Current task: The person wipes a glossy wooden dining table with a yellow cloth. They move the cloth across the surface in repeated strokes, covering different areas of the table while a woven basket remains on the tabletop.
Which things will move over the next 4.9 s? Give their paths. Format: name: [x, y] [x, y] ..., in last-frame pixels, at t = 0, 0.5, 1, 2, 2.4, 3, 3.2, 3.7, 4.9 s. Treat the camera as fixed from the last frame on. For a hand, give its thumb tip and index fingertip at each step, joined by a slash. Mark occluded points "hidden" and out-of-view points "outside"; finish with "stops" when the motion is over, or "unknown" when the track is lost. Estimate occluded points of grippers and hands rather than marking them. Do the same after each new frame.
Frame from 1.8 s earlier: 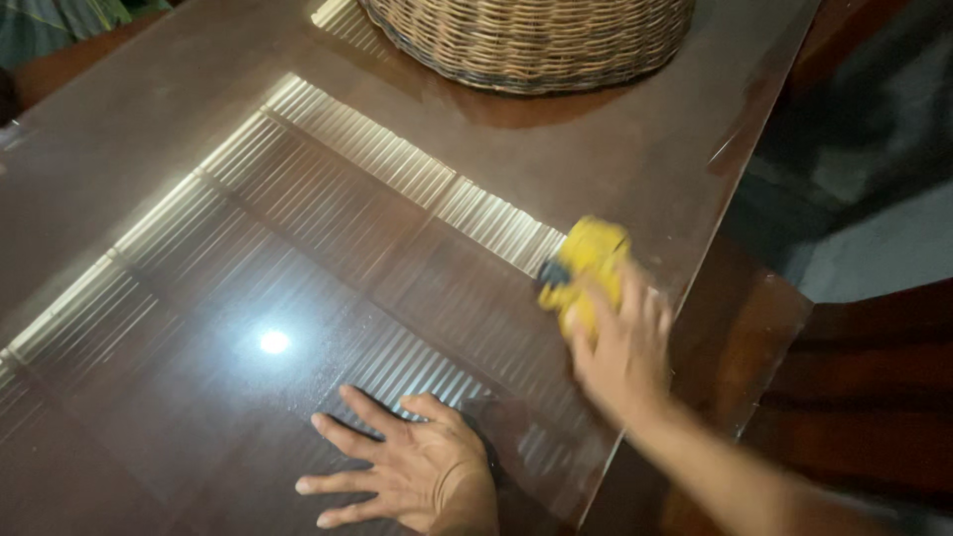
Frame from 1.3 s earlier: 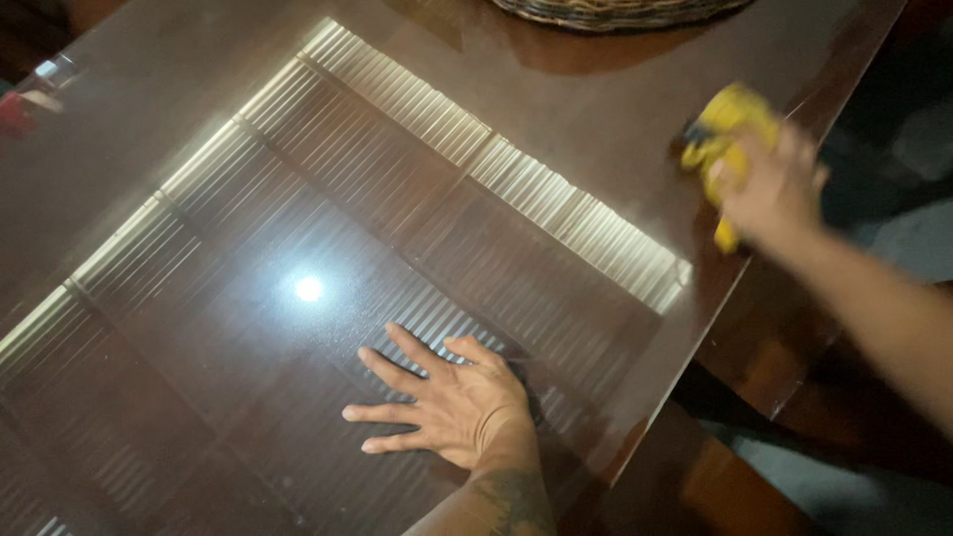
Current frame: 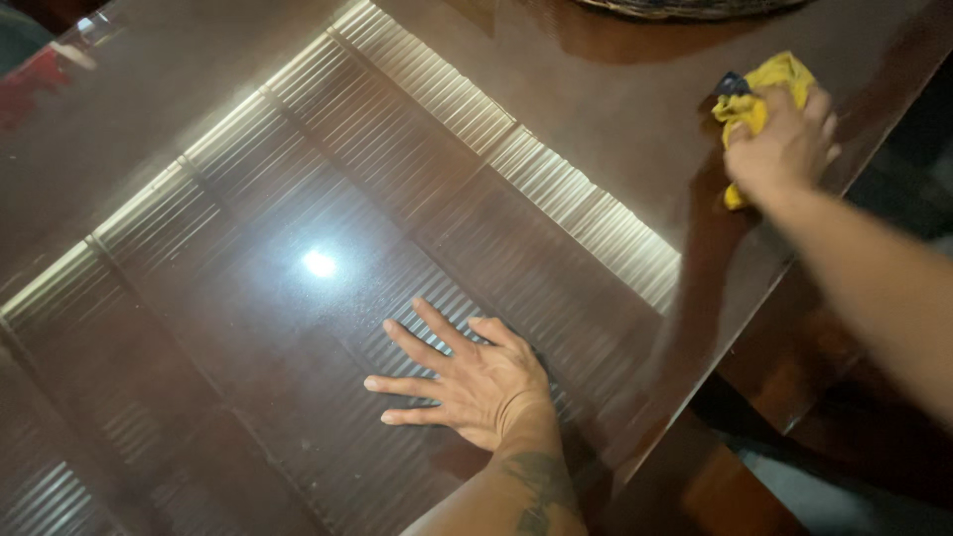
yellow cloth with dark patch: [756, 101] [516, 261] [565, 100] [477, 115] [395, 142] [349, 154] [250, 338] [192, 293] [182, 260]
left hand: [473, 322]/[409, 301] [476, 321]/[408, 308] [484, 315]/[413, 301] [477, 311]/[408, 296] [475, 318]/[406, 301] [480, 319]/[409, 295] [476, 332]/[411, 313] [463, 305]/[393, 279] [455, 302]/[384, 284]
right hand: [734, 132]/[754, 90] [545, 298]/[521, 268] [555, 150]/[556, 104] [513, 153]/[480, 126] [437, 193]/[416, 162] [371, 213]/[383, 161] [314, 330]/[270, 348] [266, 286]/[214, 288] [248, 283]/[196, 285]

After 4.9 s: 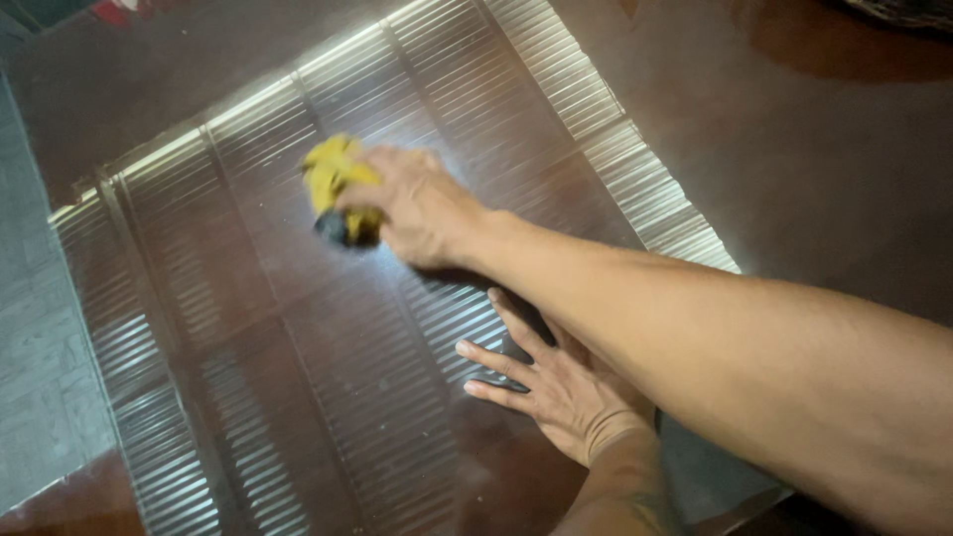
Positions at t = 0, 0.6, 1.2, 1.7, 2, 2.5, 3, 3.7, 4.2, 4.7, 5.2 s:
yellow cloth with dark patch: [340, 188] [397, 151] [795, 193] [822, 333] [644, 427] [580, 528] outside outside outside outside outside
left hand: [578, 313]/[518, 272] [584, 308]/[521, 270] [606, 317]/[539, 281] [587, 456]/[558, 375] [408, 464]/[355, 403] [408, 455]/[362, 392] [435, 452]/[382, 388] outside outside outside outside
right hand: [386, 228]/[342, 214] [451, 195]/[403, 177] [796, 234]/[793, 187] [806, 373]/[803, 314] [645, 482]/[633, 428] outside outside outside outside outside outside

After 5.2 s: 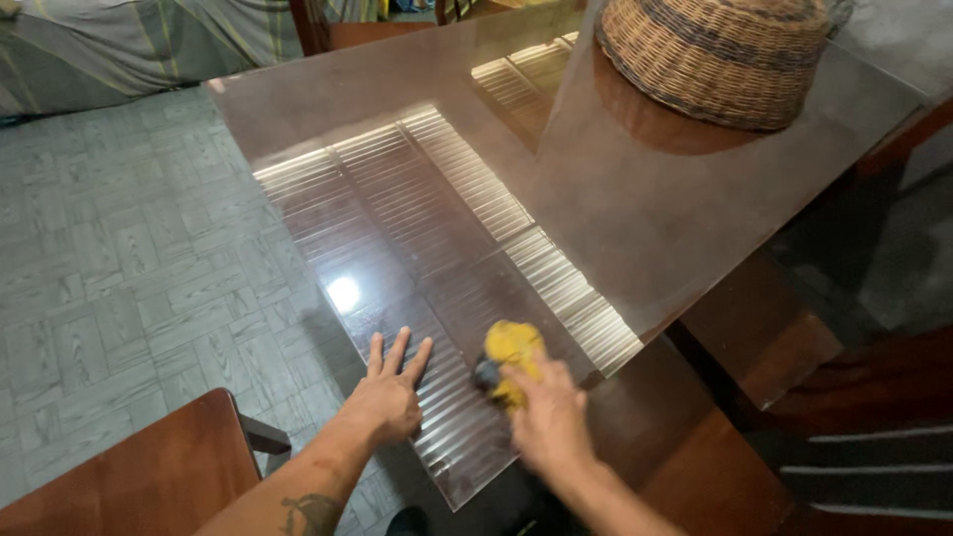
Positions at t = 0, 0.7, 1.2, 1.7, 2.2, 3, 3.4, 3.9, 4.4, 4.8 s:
yellow cloth with dark patch: [509, 359] [535, 345] [446, 397] [531, 329] [566, 322] [530, 327] [434, 417] [570, 324] [516, 348] [502, 326]
left hand: [413, 412]/[427, 337] [388, 410]/[394, 340] [405, 401]/[410, 358] [403, 394]/[405, 328] [403, 394]/[405, 331] [402, 395]/[405, 329] [402, 400]/[404, 362] [403, 403]/[404, 330] [396, 395]/[400, 328] [396, 395]/[393, 334]
right hand: [521, 414]/[506, 368] [552, 372]/[533, 336] [481, 445]/[449, 410] [537, 374]/[524, 334] [570, 348]/[552, 311] [539, 358]/[522, 321] [469, 467]/[439, 427] [577, 362]/[565, 322] [549, 386]/[515, 349] [523, 367]/[509, 337]

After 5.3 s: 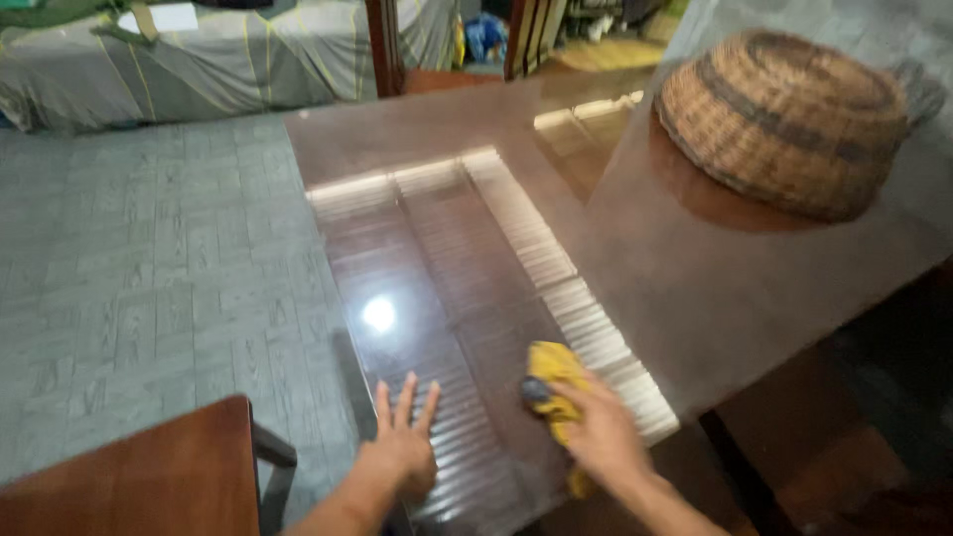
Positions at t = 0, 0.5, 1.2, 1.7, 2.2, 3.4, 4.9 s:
yellow cloth with dark patch: [554, 384] [484, 445] [452, 418] [603, 311] [534, 375] [522, 342] [680, 418]
left hand: [411, 464]/[431, 382] [449, 456]/[442, 381] [428, 420]/[433, 357] [423, 355]/[429, 307] [445, 322]/[441, 285] [455, 342]/[471, 298] [474, 232]/[479, 200]
right hand: [566, 428]/[547, 382] [503, 479]/[485, 456] [482, 438]/[461, 403] [594, 337]/[602, 304] [540, 432]/[535, 386] [498, 389]/[526, 363] [633, 389]/[682, 400]

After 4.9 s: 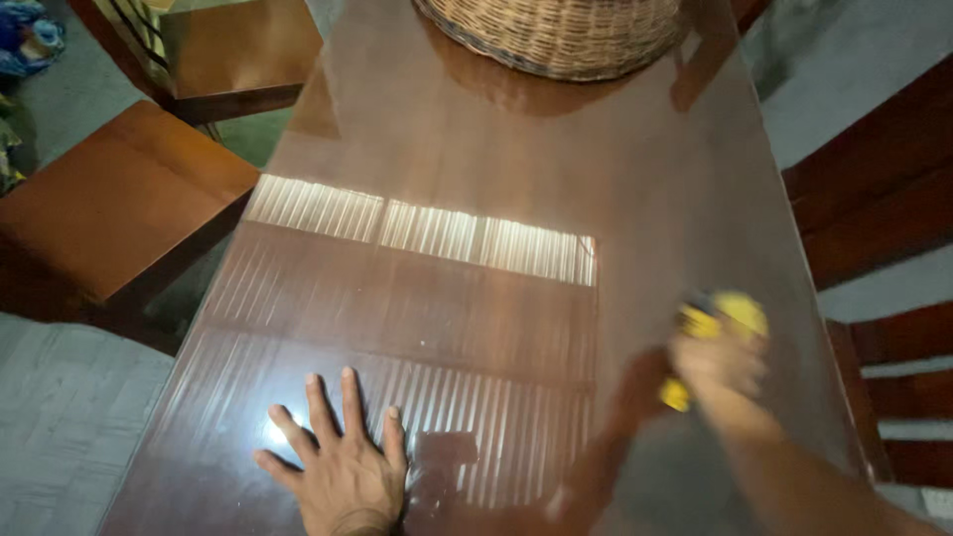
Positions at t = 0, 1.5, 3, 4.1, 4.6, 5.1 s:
yellow cloth with dark patch: [718, 325] [440, 365] [797, 409] [790, 423] [444, 449] [840, 452]
left hand: [389, 415]/[340, 375] [397, 414]/[347, 375] [397, 410]/[347, 373] [397, 373]/[357, 331] [441, 375]/[368, 336] [440, 384]/[361, 324]
right hand: [659, 340]/[694, 305] [470, 406]/[449, 371] [773, 427]/[799, 386] [769, 457]/[792, 415] [486, 513]/[449, 462] [822, 481]/[839, 436]

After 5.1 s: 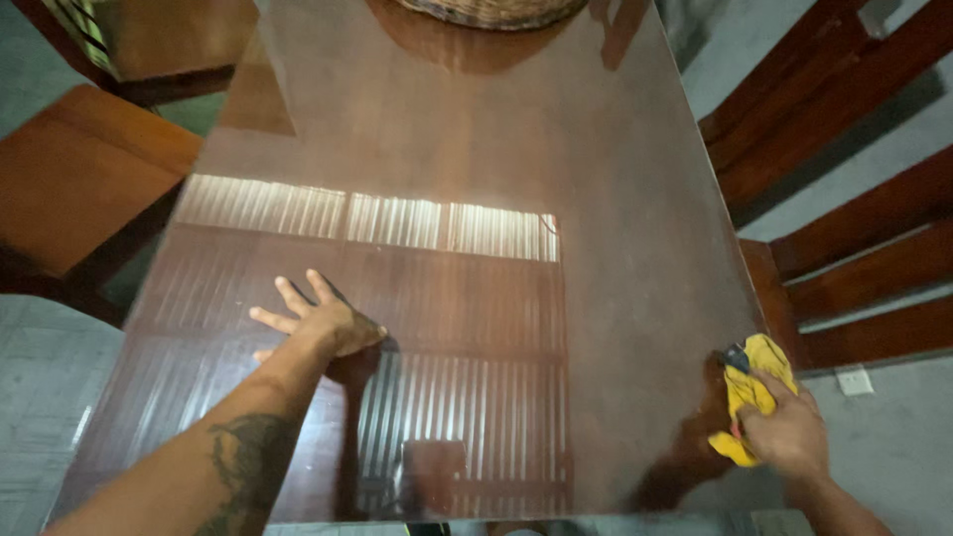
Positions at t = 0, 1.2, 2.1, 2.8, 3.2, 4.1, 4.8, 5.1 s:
yellow cloth with dark patch: [753, 383] [775, 432] [693, 297] [696, 297] [490, 216] [336, 225] [670, 202] [426, 134]
left hand: [389, 330]/[312, 274] [377, 324]/[308, 274] [394, 293]/[354, 263] [395, 297]/[354, 266] [391, 301]/[349, 272] [401, 315]/[358, 283] stops
right hand: [737, 408]/[754, 370] [754, 457]/[761, 444] [668, 304]/[696, 286] [682, 302]/[698, 287] [496, 256]/[500, 232] [374, 261]/[347, 228] [595, 173]/[618, 151] [441, 166]/[446, 136]

